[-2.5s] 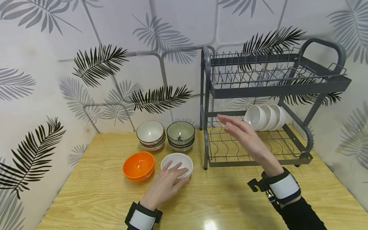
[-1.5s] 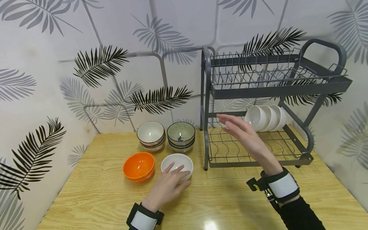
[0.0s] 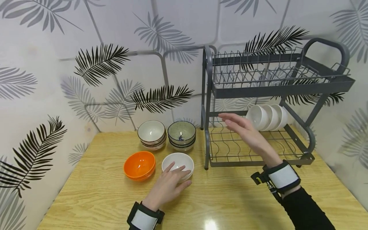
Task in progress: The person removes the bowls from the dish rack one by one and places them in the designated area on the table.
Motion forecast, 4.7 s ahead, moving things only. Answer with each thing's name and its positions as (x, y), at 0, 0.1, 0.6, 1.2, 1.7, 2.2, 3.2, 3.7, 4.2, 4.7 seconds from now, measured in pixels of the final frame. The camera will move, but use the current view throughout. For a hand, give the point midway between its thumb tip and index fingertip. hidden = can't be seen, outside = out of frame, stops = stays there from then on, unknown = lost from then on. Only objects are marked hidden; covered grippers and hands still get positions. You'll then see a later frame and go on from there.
white bowl: (257, 118) (257, 118) (257, 118) (257, 118) (254, 118) (254, 118) (253, 117) (252, 116) (244, 118) (233, 137)
right hand: (221, 118) (222, 116) (229, 115) (237, 113) (247, 110) (249, 110) (244, 110) (245, 104) (245, 103) (237, 118)

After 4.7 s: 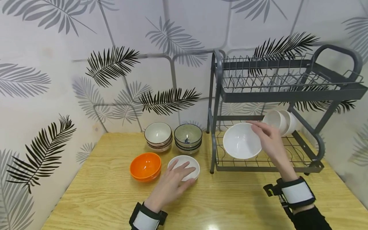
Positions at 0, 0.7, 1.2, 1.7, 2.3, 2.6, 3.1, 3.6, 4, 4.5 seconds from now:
white bowl: (242, 141) (222, 167) (222, 175) (220, 182) (217, 181) (215, 187) (214, 190) (213, 189) (212, 191) (208, 192)
left hand: (196, 170) (200, 166) (202, 167) (204, 169) (206, 170) (211, 178) (213, 185) (213, 187) (215, 190) (215, 191)
right hand: (245, 122) (222, 142) (216, 148) (211, 151) (211, 152) (207, 155) (206, 158) (206, 158) (203, 160) (200, 160)

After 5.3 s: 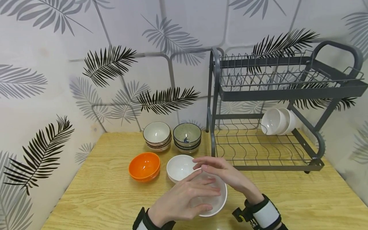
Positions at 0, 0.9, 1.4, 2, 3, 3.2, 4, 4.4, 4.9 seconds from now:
white bowl: (206, 194) (206, 195) (206, 195) (205, 195) (206, 194) (206, 193) (210, 187) (213, 183) (213, 179)
right hand: (198, 160) (198, 162) (197, 162) (196, 161) (198, 161) (199, 161) (203, 157) (208, 154) (210, 151)

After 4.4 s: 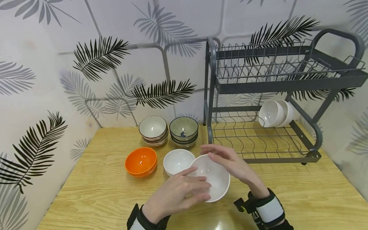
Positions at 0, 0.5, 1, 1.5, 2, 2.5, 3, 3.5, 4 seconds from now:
white bowl: (209, 178) (210, 174) (187, 159) (180, 160) stops
left hand: (209, 187) (208, 189) (191, 174) (185, 170) (188, 166) stops
right hand: (204, 148) (207, 146) (209, 143) (212, 142) (225, 135) (259, 117) (264, 109) (263, 106) (254, 105)

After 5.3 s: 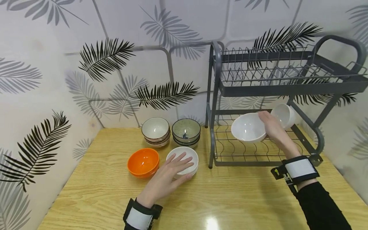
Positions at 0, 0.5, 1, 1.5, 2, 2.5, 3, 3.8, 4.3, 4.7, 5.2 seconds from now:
white bowl: (250, 128) (231, 153) (216, 168) (214, 174) (211, 172) (201, 166) (192, 163) (182, 162) stops
left hand: (193, 165) (197, 162) (209, 174) (215, 185) (212, 187) (203, 180) (196, 173) (189, 170) stops
right hand: (254, 112) (232, 129) (214, 141) (210, 146) (212, 146) stops

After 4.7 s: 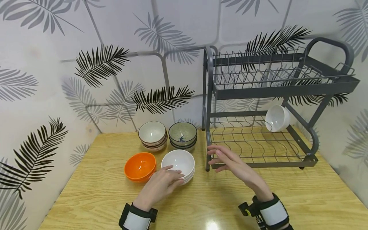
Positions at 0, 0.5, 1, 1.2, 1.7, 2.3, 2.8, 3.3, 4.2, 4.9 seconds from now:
left hand: (185, 175) (185, 175) (186, 175) (186, 175) (187, 175) (186, 172) (184, 167) (174, 159) stops
right hand: (210, 147) (209, 147) (209, 148) (208, 149) (208, 149) (208, 149) (209, 148) (212, 147) (250, 132) (272, 111)

